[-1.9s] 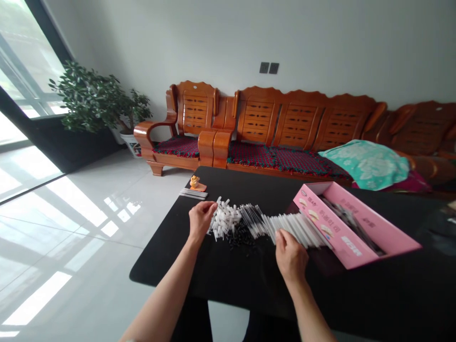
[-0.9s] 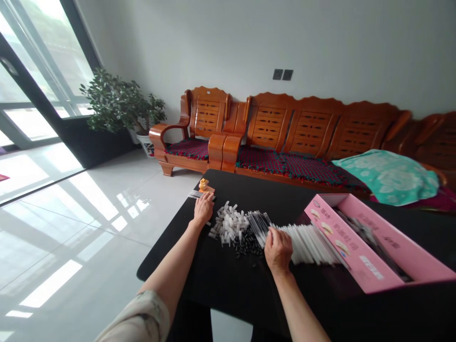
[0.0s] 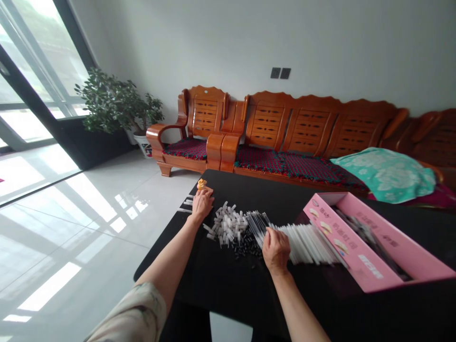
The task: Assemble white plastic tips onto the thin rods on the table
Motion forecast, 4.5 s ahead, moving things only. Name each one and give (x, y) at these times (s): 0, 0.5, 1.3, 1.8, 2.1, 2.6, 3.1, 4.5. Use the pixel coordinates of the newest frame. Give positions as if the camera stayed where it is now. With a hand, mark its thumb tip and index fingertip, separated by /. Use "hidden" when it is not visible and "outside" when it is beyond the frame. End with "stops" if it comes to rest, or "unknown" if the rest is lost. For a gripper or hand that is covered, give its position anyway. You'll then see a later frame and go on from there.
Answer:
translucent white pen barrel: hidden hidden hidden hidden (200, 213) (200, 214) (240, 228) (236, 229)
left hand: (211, 197)/(212, 192) (204, 188)/(208, 181) (202, 191)/(207, 187) (196, 195)/(198, 188) (197, 214)/(199, 212) (212, 213)/(214, 213) (241, 229)/(247, 229) (229, 217)/(231, 221)
right hand: (270, 233)/(266, 229) (269, 235)/(265, 230) (269, 233)/(265, 230) (268, 233)/(265, 230) (268, 234)/(265, 230) (264, 235)/(261, 230) (251, 234)/(248, 233) (246, 238)/(243, 239)

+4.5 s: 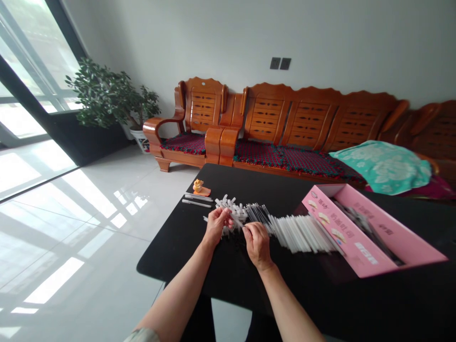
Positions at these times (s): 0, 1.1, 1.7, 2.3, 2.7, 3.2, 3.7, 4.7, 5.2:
translucent white pen barrel: (236, 220) (236, 221) (236, 221) (227, 212) (209, 205) (220, 207) (235, 220) (238, 229) (241, 238)
left hand: (229, 209)/(231, 213) (230, 209)/(231, 213) (229, 209)/(231, 213) (228, 208)/(230, 212) (213, 203)/(215, 206) (226, 209)/(227, 207) (232, 212)/(235, 212) (234, 215)/(238, 220) (234, 214)/(237, 221)
right hand: (246, 228)/(243, 229) (245, 229)/(243, 226) (246, 229)/(244, 229) (247, 228)/(243, 226) (257, 229)/(254, 229) (265, 227)/(264, 223) (246, 231)/(243, 226) (240, 229)/(234, 239) (240, 229)/(231, 238)

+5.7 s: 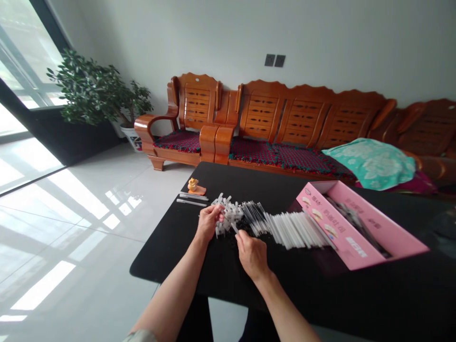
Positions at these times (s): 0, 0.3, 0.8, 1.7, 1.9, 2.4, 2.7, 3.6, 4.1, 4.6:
translucent white pen barrel: (236, 229) (270, 220) (278, 222) (275, 248) (300, 238) hidden hidden hidden hidden hidden
translucent white pen barrel: (192, 202) (192, 202) (192, 202) (192, 202) (192, 202) (192, 202) (191, 203) (225, 209) (245, 209) (242, 219)
left hand: (225, 208)/(228, 212) (229, 214)/(230, 210) (225, 212)/(225, 210) (209, 206)/(211, 205) (209, 206)/(211, 205) (206, 206)/(208, 204) (198, 205)/(202, 202) (239, 211)/(242, 212) (238, 214)/(239, 213) (233, 210)/(234, 212)
right hand: (238, 234)/(237, 240) (271, 223)/(269, 223) (277, 218)/(276, 219) (284, 257)/(287, 263) (297, 239)/(299, 243) (276, 221)/(275, 222) (260, 223)/(258, 221) (261, 223)/(258, 218) (258, 225)/(254, 221) (249, 227)/(246, 225)

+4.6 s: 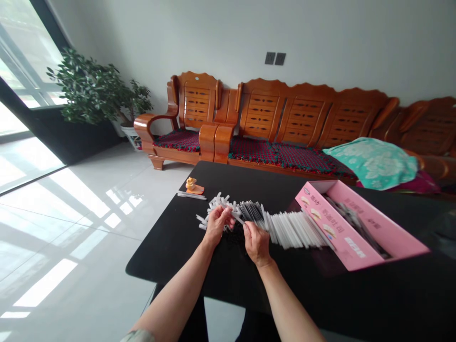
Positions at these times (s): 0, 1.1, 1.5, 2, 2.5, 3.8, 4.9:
translucent white pen barrel: (237, 219) (235, 219) (235, 219) (233, 219) (235, 220) (211, 204) (209, 204)
left hand: (230, 209)/(231, 211) (228, 208)/(228, 215) (229, 208)/(228, 215) (229, 208)/(228, 215) (229, 208)/(228, 215) (218, 204)/(219, 208) (216, 204)/(218, 208)
right hand: (246, 227)/(243, 225) (243, 226)/(242, 227) (245, 226)/(243, 225) (243, 226)/(243, 225) (244, 226)/(242, 226) (249, 226)/(248, 225) (298, 237)/(298, 239)

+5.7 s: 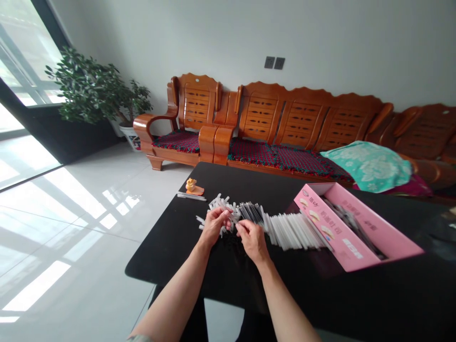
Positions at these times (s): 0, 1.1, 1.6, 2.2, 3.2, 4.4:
translucent white pen barrel: (232, 222) (263, 234) (298, 229) hidden hidden hidden
translucent white pen barrel: hidden hidden hidden (193, 197) (242, 216) (235, 219)
left hand: (227, 210)/(231, 210) (220, 203)/(222, 203) (231, 206)/(229, 205) (198, 202)/(202, 196) (240, 215)/(243, 212) (228, 206)/(229, 212)
right hand: (238, 224)/(236, 228) (266, 239)/(263, 240) (294, 225)/(296, 228) (282, 222)/(279, 225) (251, 220)/(247, 220) (243, 226)/(239, 225)

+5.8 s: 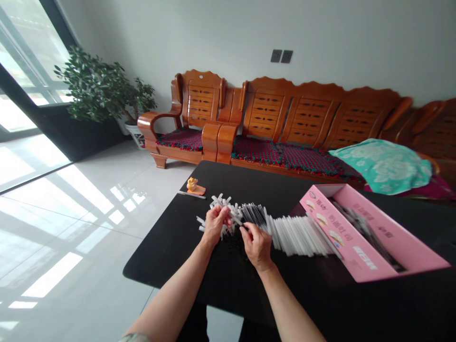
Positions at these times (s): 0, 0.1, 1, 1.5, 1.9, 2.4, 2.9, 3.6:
translucent white pen barrel: (234, 220) (235, 221) (234, 221) (219, 205) (232, 218) (197, 202) (235, 222) (232, 228)
left hand: (228, 208)/(229, 213) (228, 208)/(229, 213) (228, 208)/(229, 214) (225, 206)/(226, 211) (228, 208)/(229, 212) (202, 200)/(205, 204) (231, 214)/(235, 216) (230, 214)/(234, 218)
right hand: (244, 228)/(243, 226) (245, 228)/(243, 226) (243, 228)/(243, 225) (244, 228)/(244, 227) (246, 227)/(244, 222) (258, 224)/(255, 227) (257, 225)/(255, 225) (237, 229)/(227, 235)

